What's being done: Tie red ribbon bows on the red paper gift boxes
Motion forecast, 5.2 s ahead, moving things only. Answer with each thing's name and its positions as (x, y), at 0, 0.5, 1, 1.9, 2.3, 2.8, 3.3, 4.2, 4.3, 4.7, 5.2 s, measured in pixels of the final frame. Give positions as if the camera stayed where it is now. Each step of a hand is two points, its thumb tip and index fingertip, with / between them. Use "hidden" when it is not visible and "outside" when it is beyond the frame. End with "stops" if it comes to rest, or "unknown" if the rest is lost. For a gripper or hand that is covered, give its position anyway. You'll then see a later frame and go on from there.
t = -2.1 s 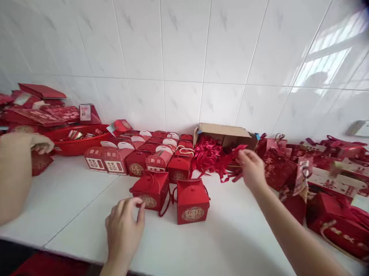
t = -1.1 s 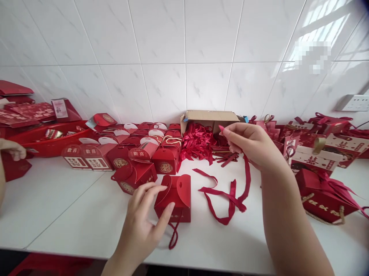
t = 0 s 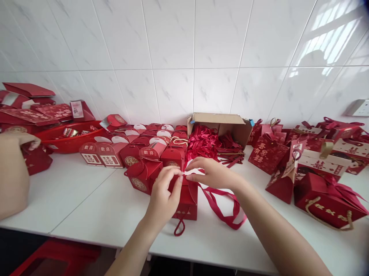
red paper gift box with cord handles: (185, 199) (184, 197) (189, 211) stops
red satin ribbon: (218, 205) (206, 206) (194, 207) (171, 194) (198, 192) (189, 195) (192, 193) (191, 190) (191, 190) (197, 193) (203, 175)
left hand: (180, 176)/(183, 178) (171, 192)/(168, 187) (169, 197)/(164, 191) (126, 213)/(120, 228) (164, 190)/(168, 197) (169, 196)/(161, 207) (162, 200)/(158, 203) (152, 191)/(153, 189) (151, 190)/(151, 186) (141, 171)/(145, 166) (171, 141)/(177, 133)

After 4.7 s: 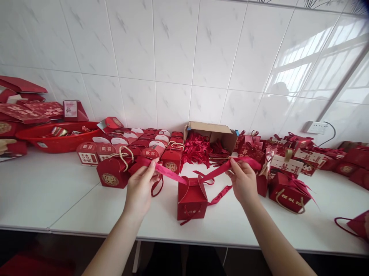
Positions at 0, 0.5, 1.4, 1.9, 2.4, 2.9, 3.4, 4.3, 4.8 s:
red satin ribbon: (199, 179) (207, 161) (208, 162) (200, 148) (195, 153) (192, 173) (190, 188) (192, 187) (195, 192)
left hand: (156, 162)/(157, 160) (188, 137)/(188, 134) (188, 128)/(191, 127) (203, 138)/(186, 118) (189, 142)/(189, 134) (155, 158)/(156, 144) (172, 186)/(172, 183) (183, 184)/(171, 193) (181, 188)/(172, 192)
right hand: (232, 160)/(232, 165) (217, 129)/(213, 138) (217, 133)/(213, 139) (208, 138)/(203, 135) (202, 150)/(195, 152) (230, 170)/(233, 178) (210, 180)/(205, 175) (204, 184)/(208, 193) (213, 190)/(215, 200)

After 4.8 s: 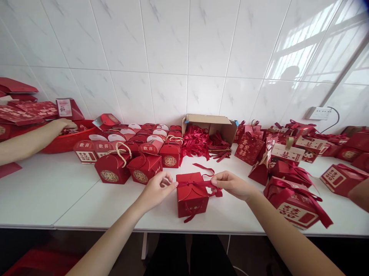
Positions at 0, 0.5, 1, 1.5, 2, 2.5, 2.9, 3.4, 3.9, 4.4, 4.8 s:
red paper gift box with cord handles: (192, 196) (192, 196) (192, 196) (192, 196) (192, 196) (192, 196) (192, 196) (192, 196) (182, 202) (182, 206) (185, 207)
red satin ribbon: (193, 184) (201, 174) (188, 178) (190, 179) (196, 172) (193, 175) (190, 177) (191, 179) (193, 178) (195, 187) (196, 193)
left hand: (178, 181)/(170, 185) (190, 171)/(186, 167) (183, 179)/(176, 175) (185, 180)/(178, 195) (198, 163)/(198, 156) (189, 178)/(187, 180) (189, 178)/(185, 177) (189, 179)/(186, 178) (190, 183)/(192, 180) (188, 182)/(190, 182) (188, 182)/(191, 183)
right hand: (211, 181)/(213, 190) (208, 175)/(205, 177) (194, 177)/(193, 181) (195, 179)/(192, 179) (193, 178)/(193, 190) (194, 178)/(200, 174) (194, 181)/(190, 179) (192, 181)/(191, 190) (193, 179)/(188, 185) (205, 187)/(200, 177) (193, 175)/(195, 175)

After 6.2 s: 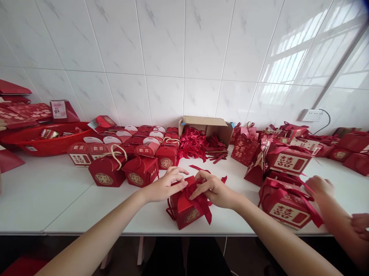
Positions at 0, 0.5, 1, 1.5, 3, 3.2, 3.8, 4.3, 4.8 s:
red paper gift box with cord handles: (188, 205) (188, 207) (187, 206) (188, 206) (187, 205) (187, 205) (188, 213) (222, 160) (234, 159)
red satin ribbon: (196, 194) (195, 196) (191, 191) (193, 191) (192, 190) (191, 190) (187, 202) (225, 151) (236, 152)
red satin ribbon: (201, 169) (201, 169) (201, 169) (201, 169) (201, 169) (201, 169) (201, 169) (201, 169) (206, 196)
left hand: (188, 183)/(181, 193) (186, 187)/(180, 192) (187, 181)/(181, 189) (193, 186)/(188, 188) (190, 189)/(189, 188) (191, 192)/(189, 190) (187, 198)/(183, 183) (162, 199)/(155, 184) (165, 203)/(165, 197)
right hand: (203, 190)/(189, 201) (204, 192)/(187, 203) (199, 187)/(190, 192) (194, 180)/(197, 178) (197, 182)/(208, 189) (197, 183)/(208, 190) (198, 237)/(188, 179) (217, 157)/(237, 146) (219, 182)/(223, 186)

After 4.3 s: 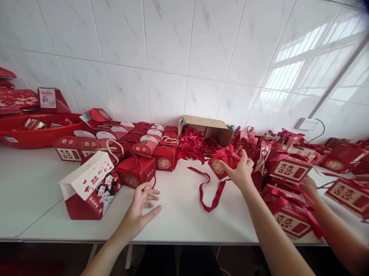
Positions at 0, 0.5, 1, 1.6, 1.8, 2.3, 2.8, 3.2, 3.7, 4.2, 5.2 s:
red paper gift box with cord handles: (224, 164) (235, 164) stops
red paper gift box with cord handles: (136, 172) (136, 172) (136, 172) (144, 173) (143, 173) (184, 199) (186, 199) (191, 211) (191, 213) (191, 214) (189, 218)
red satin ribbon: (227, 155) (239, 157) stops
red satin ribbon: (206, 201) (206, 203) (215, 207) (225, 210) (224, 209) (225, 210) (219, 200) (213, 202) (213, 204) (214, 221) (193, 192)
left hand: (160, 205)/(152, 187) (162, 209)/(162, 202) (109, 206)/(88, 202) (138, 168)/(138, 163) (140, 168)/(136, 161) (173, 194)/(166, 168) (188, 199)/(182, 177) (192, 212)/(189, 181) (195, 201)/(195, 194) (196, 188)/(194, 194) (174, 197)/(172, 193)
right hand: (219, 161)/(240, 152) (218, 187)/(222, 191) (238, 189)/(239, 191) (237, 212)/(239, 219) (234, 207)/(235, 213) (236, 207)/(237, 216) (229, 193)/(236, 209) (219, 196)/(229, 211) (213, 197)/(221, 212) (202, 190)/(195, 182) (184, 192)/(186, 206)

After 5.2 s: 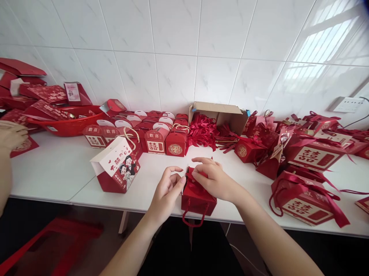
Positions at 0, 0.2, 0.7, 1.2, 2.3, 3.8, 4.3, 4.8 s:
red satin ribbon: (202, 171) (199, 172) (185, 179) (214, 178) (214, 182) (195, 174) (200, 175) (205, 173)
left hand: (184, 176)/(182, 173) (185, 176)/(185, 174) (155, 183)/(153, 185) (192, 177)/(188, 182) (189, 178)/(187, 182) (176, 176)/(174, 166) (171, 172)/(174, 169) (170, 155)/(170, 156)
right hand: (193, 172)/(195, 184) (191, 172)/(191, 183) (221, 174)/(215, 169) (223, 177)/(220, 180) (221, 186)/(219, 186) (229, 183)/(226, 172) (247, 169)/(248, 168) (256, 157)/(256, 158)

